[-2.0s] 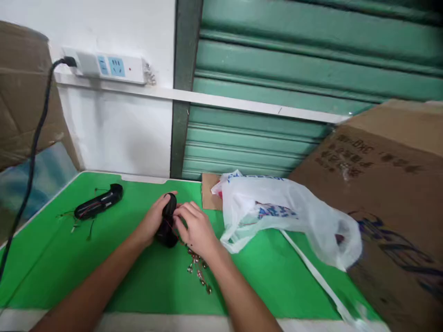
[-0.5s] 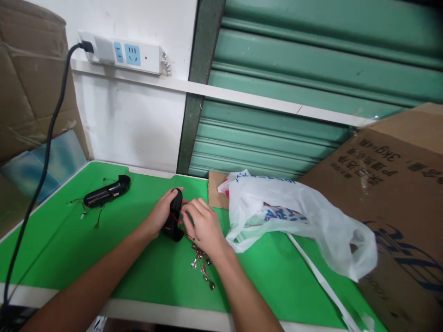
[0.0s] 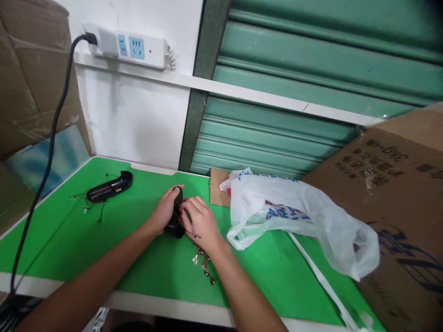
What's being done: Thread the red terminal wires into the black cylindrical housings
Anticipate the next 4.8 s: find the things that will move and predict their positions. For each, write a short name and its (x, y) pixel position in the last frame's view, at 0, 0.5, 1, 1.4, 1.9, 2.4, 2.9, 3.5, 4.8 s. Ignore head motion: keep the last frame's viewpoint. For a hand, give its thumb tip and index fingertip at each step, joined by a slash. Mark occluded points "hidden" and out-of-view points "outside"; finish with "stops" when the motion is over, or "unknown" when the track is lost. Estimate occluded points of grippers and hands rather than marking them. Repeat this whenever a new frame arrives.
black cylindrical housing with wires: (176, 215) (179, 213) (172, 208) (177, 213) (178, 213) (178, 207) (183, 204) (187, 200) (186, 200)
left hand: (182, 188)/(186, 186) (183, 187)/(186, 182) (180, 184)/(182, 181) (185, 187)/(188, 185) (183, 187)/(187, 185) (181, 180)/(185, 178) (182, 183)/(188, 181) (192, 199)/(184, 172) (189, 200)/(189, 177)
right hand: (184, 209)/(180, 212) (186, 209)/(182, 214) (190, 207)/(187, 211) (186, 210)/(183, 212) (185, 209)/(180, 212) (188, 205)/(182, 205) (190, 199)/(186, 197) (196, 198)/(191, 194) (191, 197)/(186, 191)

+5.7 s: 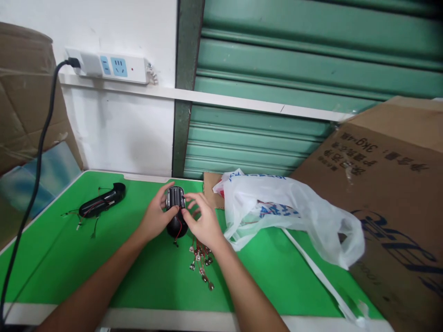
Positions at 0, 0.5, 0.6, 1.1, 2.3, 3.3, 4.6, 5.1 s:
black cylindrical housing with wires: (176, 211) (175, 213) (174, 216) (172, 222) (172, 220) (172, 221) (169, 213) (167, 211)
left hand: (180, 206)/(175, 183) (173, 192)/(177, 187) (174, 192)/(179, 187) (175, 194)/(181, 190) (172, 195)/(180, 193) (173, 194)/(178, 190) (163, 187)/(172, 182) (165, 186)/(174, 181)
right hand: (185, 211)/(182, 198) (184, 210)/(180, 210) (183, 210)/(179, 210) (184, 210)/(179, 211) (179, 215)/(176, 218) (179, 217)/(174, 222) (183, 244)/(162, 225) unknown

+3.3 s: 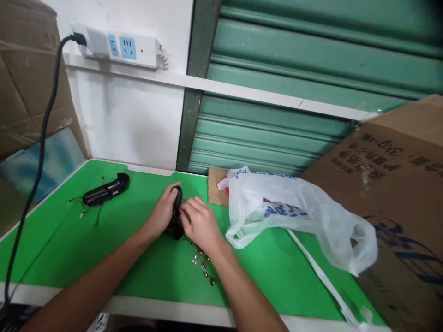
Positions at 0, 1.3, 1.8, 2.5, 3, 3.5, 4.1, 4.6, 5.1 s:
black cylindrical housing with wires: (175, 214) (173, 206) (170, 204) (175, 207) (184, 204) stops
left hand: (178, 187)/(182, 183) (169, 179)/(177, 175) (170, 178)/(179, 174) (170, 179)/(179, 173) (188, 201)/(184, 180) (191, 201)/(182, 174) (189, 202)/(184, 178) stops
right hand: (183, 211)/(178, 216) (188, 238)/(168, 218) unknown

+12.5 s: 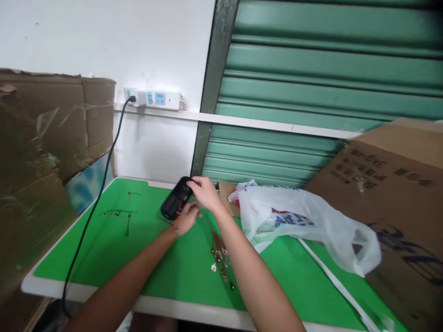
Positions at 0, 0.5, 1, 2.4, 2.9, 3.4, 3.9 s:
black cylindrical housing with wires: (176, 198) (206, 212) (203, 206) (196, 211) (201, 218) (199, 212) (197, 210)
right hand: (189, 183)/(188, 191) (216, 193)/(207, 194) (215, 193)/(210, 195) (211, 204)/(218, 214) (206, 207)/(205, 203) stops

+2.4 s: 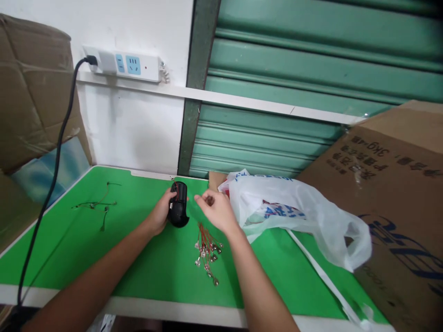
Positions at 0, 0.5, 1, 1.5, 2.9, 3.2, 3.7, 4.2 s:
black cylindrical housing with wires: (179, 204) (183, 211) (180, 205) (179, 203) (181, 214) stops
left hand: (179, 192)/(183, 190) (185, 194)/(191, 192) (179, 190)/(186, 191) (183, 197)/(178, 183) (183, 197)/(192, 198) (183, 197)/(192, 199) (184, 198)/(192, 199) (185, 199)/(190, 204)
right hand: (195, 197)/(202, 207) (189, 200)/(187, 196) (185, 200)/(182, 201) (187, 199)/(185, 198) (188, 209)/(180, 187) (189, 209)/(181, 188) (190, 208)/(180, 198) (190, 210)/(177, 202)

